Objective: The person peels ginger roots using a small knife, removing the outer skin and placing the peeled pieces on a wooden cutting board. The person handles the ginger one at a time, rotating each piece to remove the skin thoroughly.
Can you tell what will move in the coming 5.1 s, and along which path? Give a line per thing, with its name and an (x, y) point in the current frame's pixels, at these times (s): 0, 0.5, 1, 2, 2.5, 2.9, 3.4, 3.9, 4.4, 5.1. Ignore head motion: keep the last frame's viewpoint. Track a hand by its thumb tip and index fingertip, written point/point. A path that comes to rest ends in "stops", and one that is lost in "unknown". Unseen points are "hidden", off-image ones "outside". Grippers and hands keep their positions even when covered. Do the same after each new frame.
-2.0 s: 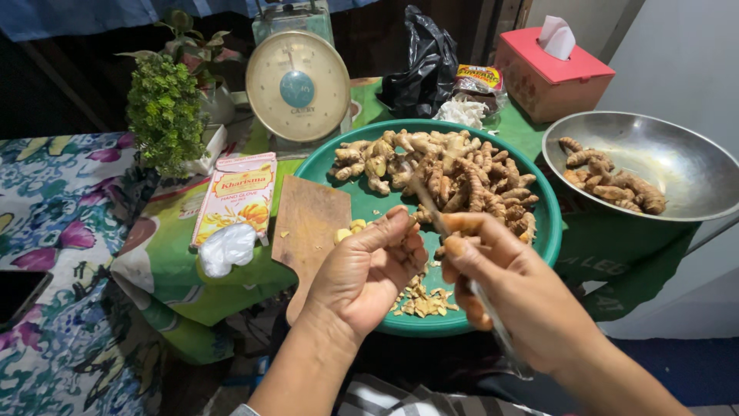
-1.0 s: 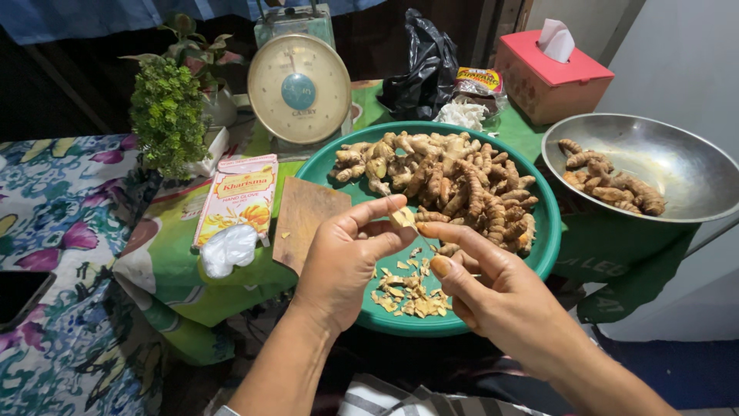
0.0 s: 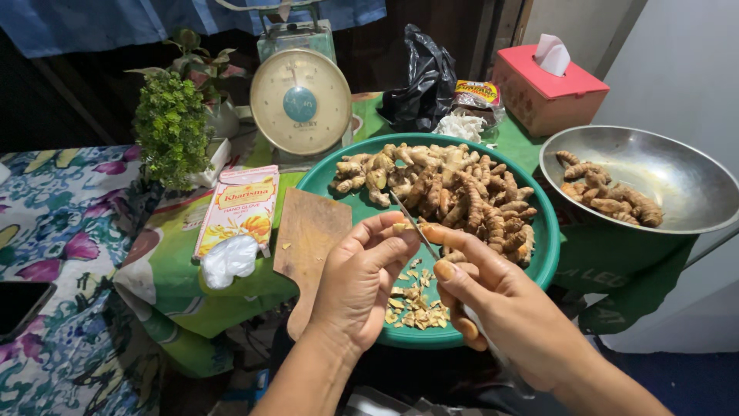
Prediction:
small kitchen knife: (450, 273) (442, 261) (451, 276) (445, 276) (444, 274) (449, 282) (472, 268) (432, 272) stops
small partly peeled ginger piece: (405, 229) (404, 234) (407, 243) (408, 232) (404, 232) (406, 245) (401, 240) (404, 243) (406, 245) (410, 242)
left hand: (403, 239)/(398, 217) (409, 242)/(403, 221) (418, 255)/(409, 240) (395, 239)/(388, 235) (401, 244)/(387, 239) (389, 232)/(394, 233) (393, 243)/(389, 229) (392, 239)/(397, 240) (397, 247)/(398, 244) (400, 245)/(401, 243)
right hand: (448, 268)/(430, 239) (432, 265)/(417, 234) (438, 256)/(424, 247) (442, 270)/(417, 232) (431, 261)/(411, 240) (447, 255)/(422, 240) (467, 243)/(454, 244) (434, 277)/(414, 236) (427, 282)/(416, 240) (435, 279)/(418, 236)

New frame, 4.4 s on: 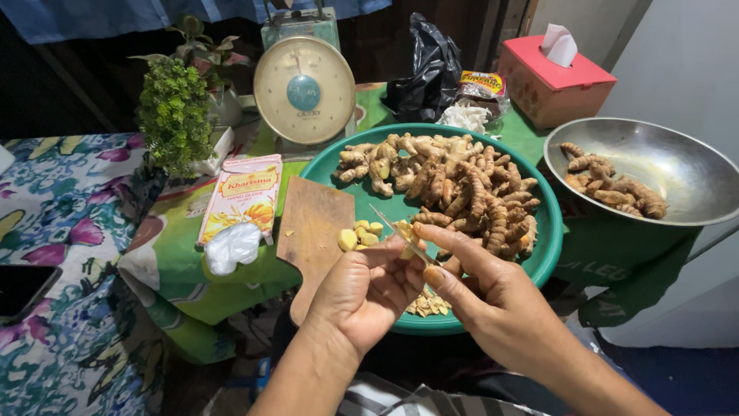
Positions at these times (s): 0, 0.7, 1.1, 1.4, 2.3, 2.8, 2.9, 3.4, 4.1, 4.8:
small kitchen knife: (436, 269) (437, 265) (437, 264) (436, 265) (438, 267) (435, 262) (436, 262) (459, 266) (438, 260) (464, 272)
small partly peeled ginger piece: (409, 238) (413, 235) (411, 236) (412, 237) (410, 234) (414, 239) (414, 236) (424, 240) (416, 249) (417, 242)
left hand: (399, 239)/(401, 236) (403, 238)/(404, 236) (402, 241)/(402, 237) (400, 241)/(403, 238) (398, 243)/(401, 240) (401, 243)/(407, 242) (402, 244)/(404, 239) (418, 243)/(425, 237) (418, 258)/(418, 253) (407, 243)/(415, 236)
right hand: (429, 275)/(419, 233) (438, 271)/(421, 228) (434, 274)/(420, 230) (434, 272)/(416, 231) (432, 276)/(423, 234) (433, 273)/(419, 246) (427, 269)/(415, 228) (456, 249)/(436, 230) (431, 266)/(428, 254) (470, 247)/(450, 253)

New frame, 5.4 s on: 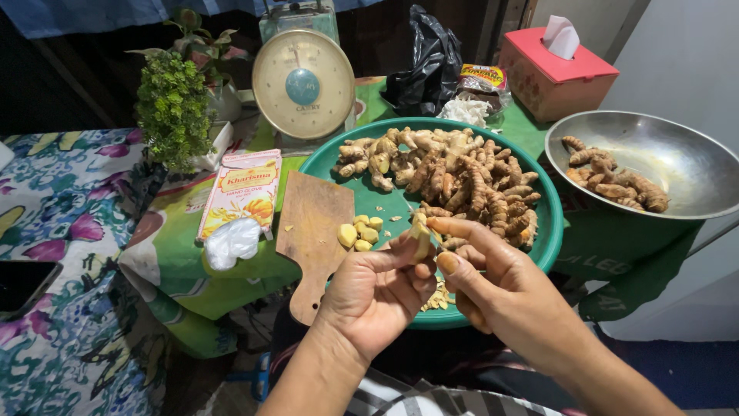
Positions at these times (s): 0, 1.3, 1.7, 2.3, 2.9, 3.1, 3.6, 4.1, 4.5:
small kitchen knife: (447, 253) (449, 259) (447, 259) (490, 256) (450, 256) (449, 249) (471, 263) (468, 266) (464, 268)
small partly peeled ginger piece: (420, 239) (419, 257) (420, 260) (428, 238) (422, 241) (424, 242) (433, 246) (425, 243) (423, 251)
left hand: (409, 242)/(413, 233) (410, 254)/(419, 243) (411, 260)/(419, 250) (416, 243)/(422, 231) (412, 244)/(407, 237) (414, 243)/(417, 232) (419, 244)/(435, 233) (412, 237)/(425, 239) (414, 246)/(427, 235)
right hand: (446, 261)/(427, 226) (445, 264)/(421, 236) (443, 266)/(421, 243) (497, 229)/(473, 239) (446, 262)/(432, 231) (454, 261)/(436, 235) (468, 228)/(441, 227) (463, 240)/(431, 227) (453, 246)/(434, 223)

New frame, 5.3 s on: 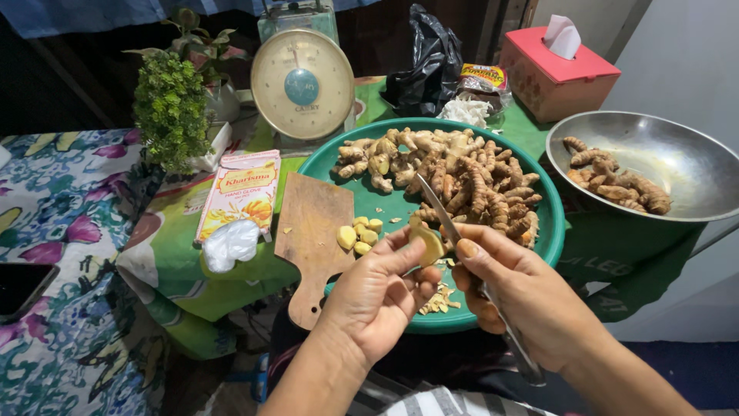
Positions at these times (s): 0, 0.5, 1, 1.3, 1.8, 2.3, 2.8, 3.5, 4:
small kitchen knife: (475, 270) (455, 254) (446, 260) (451, 260) (469, 264) (451, 264) (441, 256) (459, 292) (486, 262)
small partly peeled ginger piece: (425, 244) (420, 240) (421, 230) (421, 236) (412, 235) (420, 228) (420, 230) (409, 254) (412, 255)
left hand: (413, 239)/(417, 231) (390, 222)/(404, 221) (406, 236)/(408, 231) (409, 236)/(408, 228) (385, 220)/(401, 226) (397, 232)/(401, 216) (405, 231)/(409, 217) (406, 272)/(405, 225) (423, 264)/(415, 249)
right hand: (465, 244)/(443, 232) (454, 256)/(438, 229) (447, 264)/(435, 224) (447, 261)/(428, 228) (466, 244)/(442, 224) (448, 259)/(431, 230) (441, 265)/(420, 231) (456, 289)/(433, 255) (472, 245)/(452, 241)

